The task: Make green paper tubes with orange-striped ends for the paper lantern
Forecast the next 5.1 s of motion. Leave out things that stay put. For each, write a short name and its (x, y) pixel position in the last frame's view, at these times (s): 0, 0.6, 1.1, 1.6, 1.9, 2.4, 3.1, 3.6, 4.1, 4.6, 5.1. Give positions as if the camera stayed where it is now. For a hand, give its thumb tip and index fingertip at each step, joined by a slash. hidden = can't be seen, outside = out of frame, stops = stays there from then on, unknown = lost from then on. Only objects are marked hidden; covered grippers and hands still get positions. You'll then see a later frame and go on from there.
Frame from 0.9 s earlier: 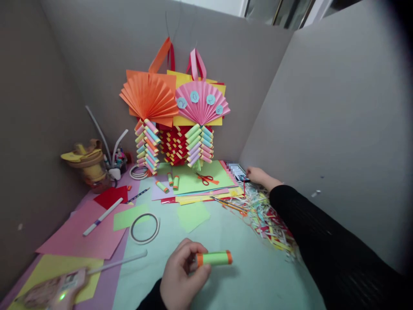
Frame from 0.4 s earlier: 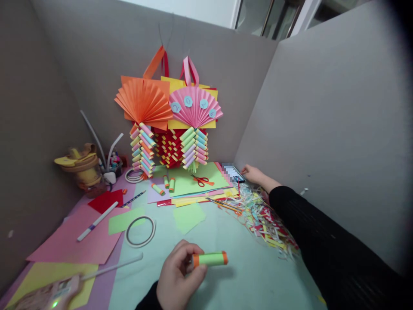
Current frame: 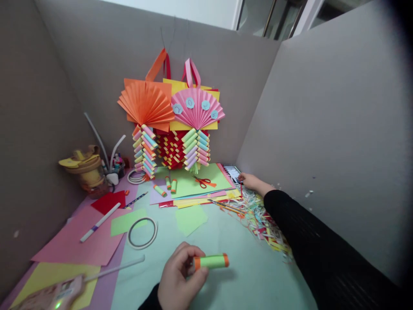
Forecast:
green paper tube with orange ends: (212, 261) (203, 250) (200, 244) (202, 244) (203, 244) (204, 244) (203, 242) (204, 242) (205, 241) (204, 238) (197, 240)
left hand: (205, 266)/(206, 261) (199, 252)/(197, 250) (198, 246)/(192, 243) (204, 246)/(195, 244) (203, 246)/(194, 244) (203, 247)/(193, 244) (202, 246)/(193, 244) (203, 248)/(193, 244) (203, 247)/(193, 242) (200, 247)/(193, 239) (191, 247)/(184, 239)
right hand: (236, 179)/(237, 178) (239, 169)/(235, 167) (210, 257)/(205, 230) (209, 256)/(207, 232) (209, 253)/(211, 238) (210, 251)/(212, 238) (211, 248)/(212, 234) (213, 247)/(210, 234) (214, 246)/(213, 235) (209, 245)/(212, 234) (206, 246)/(207, 232)

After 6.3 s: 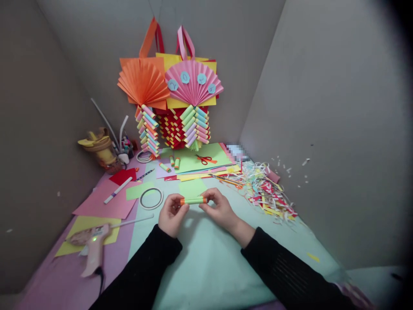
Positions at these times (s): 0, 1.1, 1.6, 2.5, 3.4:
left hand: (189, 204)/(182, 199) (188, 204)/(183, 201) (188, 205)/(183, 203) (191, 206)/(186, 201) (194, 209)/(189, 205)

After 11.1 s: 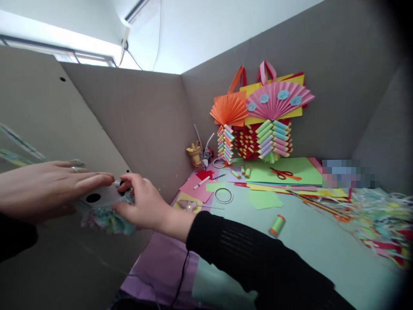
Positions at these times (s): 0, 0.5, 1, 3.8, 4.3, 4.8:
white power bank: (102, 196) (105, 192) (92, 201) hidden hidden hidden
right hand: (110, 209)/(117, 179) (98, 207)/(112, 182) (91, 210)/(116, 185) (280, 199)/(279, 203) (281, 200)/(279, 204) (282, 204)/(275, 201)

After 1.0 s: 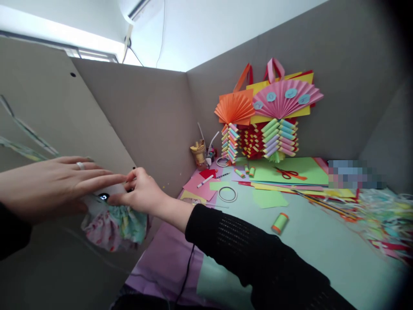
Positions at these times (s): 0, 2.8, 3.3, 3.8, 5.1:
green paper tube with orange ends: (280, 223) (280, 223) (280, 223) (280, 223) (270, 203)
right hand: (103, 204)/(125, 180) (287, 198)/(286, 202) (288, 199)/(286, 203) (289, 203)/(281, 200) (286, 198)/(283, 199)

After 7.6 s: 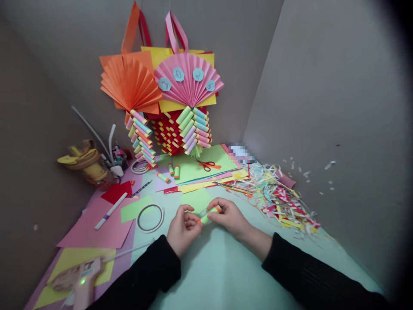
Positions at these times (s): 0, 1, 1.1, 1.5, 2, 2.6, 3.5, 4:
left hand: (204, 223)/(195, 212) (202, 228)/(208, 220) (202, 228)/(209, 221) (203, 230)/(210, 224) (202, 230)/(209, 227) (203, 232)/(210, 233) (199, 221)/(199, 214) (193, 219)/(195, 225)
right hand: (207, 215)/(209, 208) (213, 205)/(210, 200) (213, 205)/(209, 200) (214, 204)/(210, 203) (214, 205)/(210, 203) (213, 206)/(211, 208) (216, 200)/(215, 201) (215, 204)/(215, 206)

